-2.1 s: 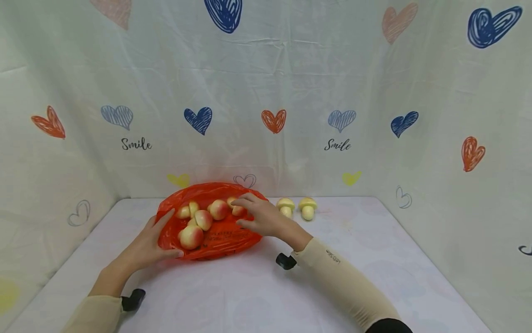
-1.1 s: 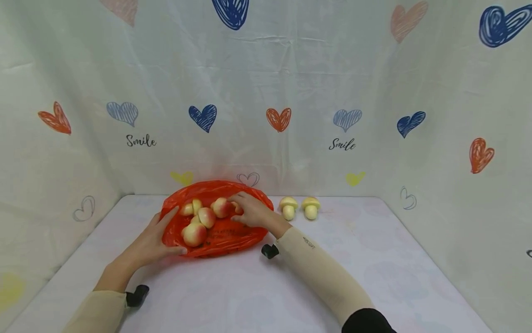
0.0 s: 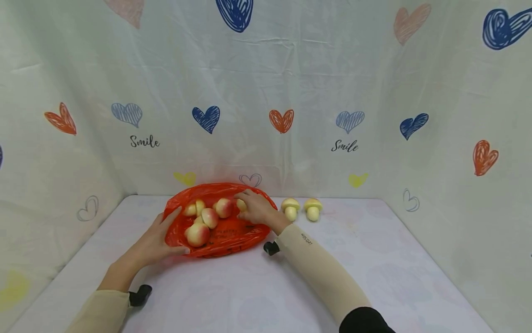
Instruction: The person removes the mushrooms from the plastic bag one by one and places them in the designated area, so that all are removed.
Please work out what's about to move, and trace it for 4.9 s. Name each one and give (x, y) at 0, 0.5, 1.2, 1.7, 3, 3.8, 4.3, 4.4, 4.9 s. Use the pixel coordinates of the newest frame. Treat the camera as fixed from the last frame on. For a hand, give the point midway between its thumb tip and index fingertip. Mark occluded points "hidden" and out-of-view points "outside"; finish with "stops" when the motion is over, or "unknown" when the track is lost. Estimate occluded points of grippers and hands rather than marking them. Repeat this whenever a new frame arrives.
cream toy mushroom with pink cap: (242, 204) (243, 210) (242, 210) (243, 211) (242, 211) (247, 215) (265, 212) (269, 210) (291, 206)
right hand: (231, 208) (234, 212) (237, 214) (235, 212) (235, 211) (241, 217) (259, 215) (263, 213) (286, 207)

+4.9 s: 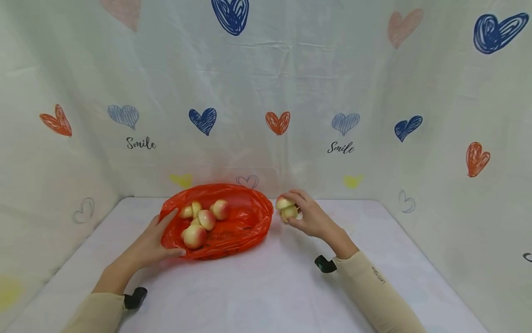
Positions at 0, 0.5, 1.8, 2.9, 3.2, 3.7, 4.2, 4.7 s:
cream toy mushroom with pink cap: (287, 207) (306, 203) (331, 207) (330, 210) stops
right hand: (282, 209) (303, 204) (329, 206) (328, 209) (330, 209) (333, 209) (338, 204) (316, 204)

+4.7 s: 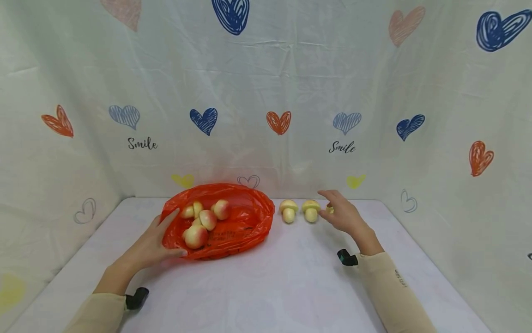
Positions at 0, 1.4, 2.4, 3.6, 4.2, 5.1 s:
right hand: (317, 203) (246, 206) (194, 229) (193, 235) (186, 238) (196, 238)

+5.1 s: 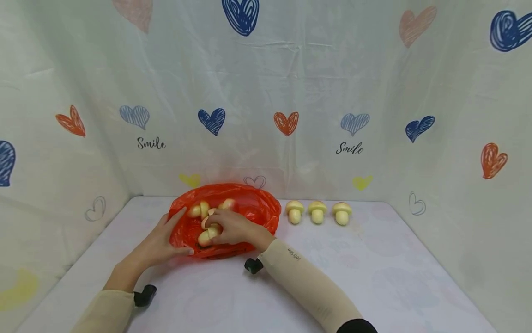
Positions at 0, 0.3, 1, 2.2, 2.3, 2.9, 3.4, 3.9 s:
cream toy mushroom with pink cap: (209, 236) (222, 231) (232, 228) (237, 225) (237, 225) (237, 224) (242, 217) (261, 212)
right hand: (203, 237) (220, 230) (227, 224) (228, 226) (228, 226) (228, 226) (234, 218) (253, 215)

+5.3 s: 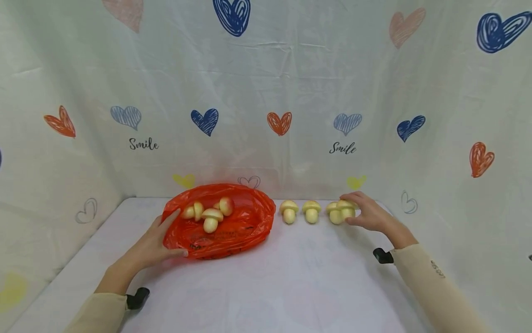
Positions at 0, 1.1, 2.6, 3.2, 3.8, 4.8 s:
cream toy mushroom with pink cap: (347, 210) (356, 214) stops
right hand: (343, 211) (353, 214) (330, 202) (300, 202) (270, 203) (219, 217)

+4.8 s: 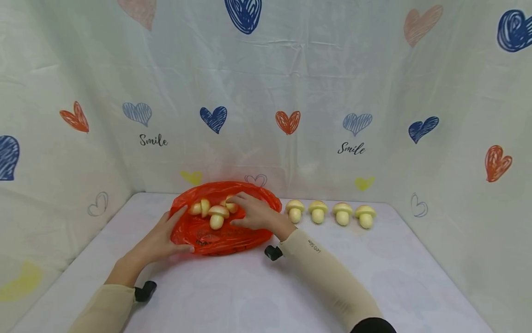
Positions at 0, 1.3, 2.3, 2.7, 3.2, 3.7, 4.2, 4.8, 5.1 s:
cream toy mushroom with pink cap: (218, 217) (215, 219) (213, 221) (213, 220) (213, 220) (216, 220) (224, 216) (240, 219) (254, 219)
right hand: (225, 215) (206, 221) (206, 221) (203, 223) (203, 225) (206, 223) (216, 220) (232, 222) (247, 223)

